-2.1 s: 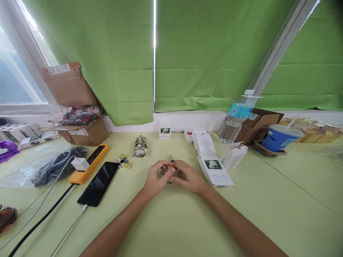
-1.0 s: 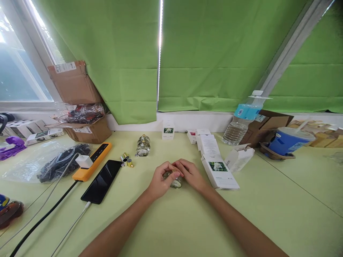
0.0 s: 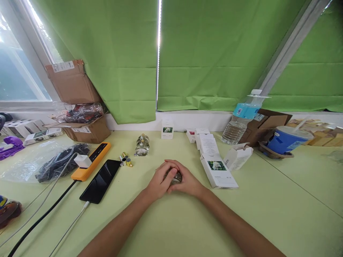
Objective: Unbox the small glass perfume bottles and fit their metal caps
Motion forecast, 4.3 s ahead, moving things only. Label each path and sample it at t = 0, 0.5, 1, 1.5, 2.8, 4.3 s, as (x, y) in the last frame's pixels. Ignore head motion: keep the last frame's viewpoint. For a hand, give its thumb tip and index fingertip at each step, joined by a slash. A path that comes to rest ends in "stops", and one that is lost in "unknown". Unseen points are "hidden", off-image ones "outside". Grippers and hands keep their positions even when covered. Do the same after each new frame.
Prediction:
silver metal cap: hidden (145, 161) (122, 165) stops
left hand: (176, 170)/(180, 172) (163, 159)/(166, 169) (167, 163)/(171, 165) (176, 169)/(180, 170) (176, 170)/(180, 168) (177, 168)/(179, 171)
right hand: (168, 191)/(166, 163) (166, 186)/(165, 163) (166, 182)/(166, 172) stops

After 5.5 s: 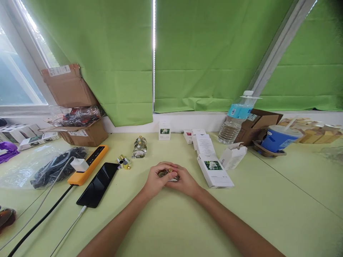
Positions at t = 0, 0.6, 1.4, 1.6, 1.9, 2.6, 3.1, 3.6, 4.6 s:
left hand: (176, 174)/(178, 173) (176, 176)/(177, 173) (175, 173)/(172, 172) (173, 172)/(172, 172) (171, 173)/(173, 173) (169, 170)/(170, 171) (167, 173)/(169, 173) (167, 173)/(168, 176) (166, 171)/(164, 176)
right hand: (164, 184)/(160, 173) (164, 184)/(161, 174) (174, 176)/(165, 169) (173, 175)/(166, 172) (170, 174)/(167, 170) (171, 174)/(169, 171) (171, 176)/(167, 175) (170, 176)/(168, 177) (170, 178)/(169, 179)

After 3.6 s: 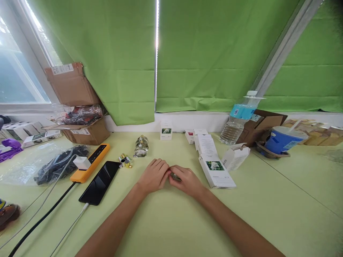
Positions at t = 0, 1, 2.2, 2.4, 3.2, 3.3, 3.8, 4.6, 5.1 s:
small round glass perfume bottle: (175, 176) (175, 179) (175, 179) (175, 179) (175, 177) (176, 178) (175, 185) (175, 190) (175, 189)
left hand: (169, 172)/(169, 175) (168, 171)/(166, 176) (168, 168)/(162, 178) (168, 168)/(161, 178) (169, 170)/(166, 176) (169, 171)/(167, 177) (171, 174)/(169, 180) (170, 173)/(170, 174) (170, 173)/(170, 174)

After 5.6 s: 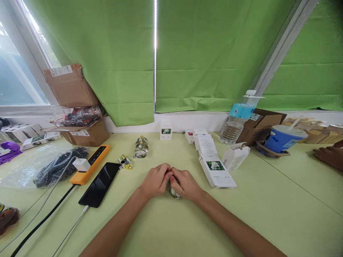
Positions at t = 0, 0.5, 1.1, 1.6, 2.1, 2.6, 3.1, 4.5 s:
small round glass perfume bottle: (175, 190) (175, 190) (176, 190) (177, 189) (177, 189) (177, 190) (177, 190) (174, 179)
left hand: (170, 174)/(171, 175) (170, 174)/(170, 176) (172, 176)/(170, 179) (171, 173)/(168, 179) (171, 174)/(171, 176) (173, 174)/(167, 180) (171, 175)/(170, 178) (166, 169)/(159, 177)
right hand: (172, 178)/(172, 180) (171, 178)/(172, 181) (173, 181)/(173, 183) (173, 179)/(174, 181) (173, 178)/(175, 182) (173, 181)/(174, 184) (173, 181)/(173, 184) (167, 182)/(164, 181)

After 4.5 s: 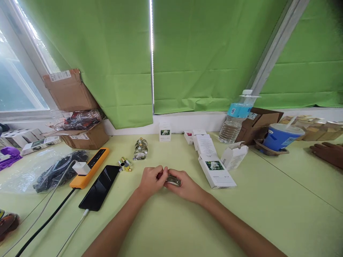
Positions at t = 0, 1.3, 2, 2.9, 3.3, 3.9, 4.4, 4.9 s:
left hand: (166, 170)/(159, 179) (165, 178)/(166, 180) (165, 178)/(166, 181) (167, 179)/(166, 181) (166, 179)/(167, 181) (167, 179)/(167, 181) (167, 179)/(167, 180) (163, 175)/(167, 177)
right hand: (167, 184)/(164, 183) (171, 180)/(170, 177) (171, 181)/(168, 178) (171, 181)/(168, 180) (171, 181)/(168, 180) (171, 180)/(168, 180) (171, 180)/(168, 180) (170, 176)/(168, 176)

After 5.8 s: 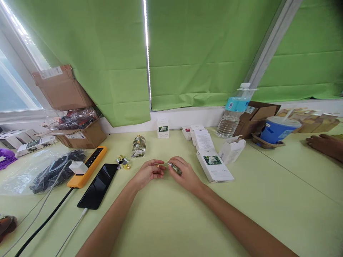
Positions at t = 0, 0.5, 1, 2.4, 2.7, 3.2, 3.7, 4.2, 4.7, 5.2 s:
small round glass perfume bottle: (176, 168) (182, 163) (178, 165) (150, 165) (138, 155) stops
gold metal collar: (160, 166) (163, 170) (159, 167) (124, 170) (123, 168) stops
small white perfume box with flower picture: (163, 131) (163, 131) (163, 131) (163, 131) (163, 131) (163, 131) (163, 130) (169, 140) (165, 160) (163, 169)
left hand: (162, 169)/(164, 164) (167, 170)/(169, 168) (163, 167)/(163, 168) (125, 173)/(125, 174) (123, 172)/(124, 171) (135, 170)/(135, 173) (157, 179)/(159, 180) (153, 177)/(155, 173) (157, 168)/(165, 158) (156, 173)/(167, 167)
right hand: (171, 167)/(168, 166) (175, 160)/(171, 161) (176, 159)/(171, 159) (153, 166)/(149, 157) (141, 158)/(140, 148) (141, 155)/(146, 141) (157, 131)/(172, 128) (163, 145)/(171, 139) (170, 166)/(167, 155) (164, 185)/(160, 156)

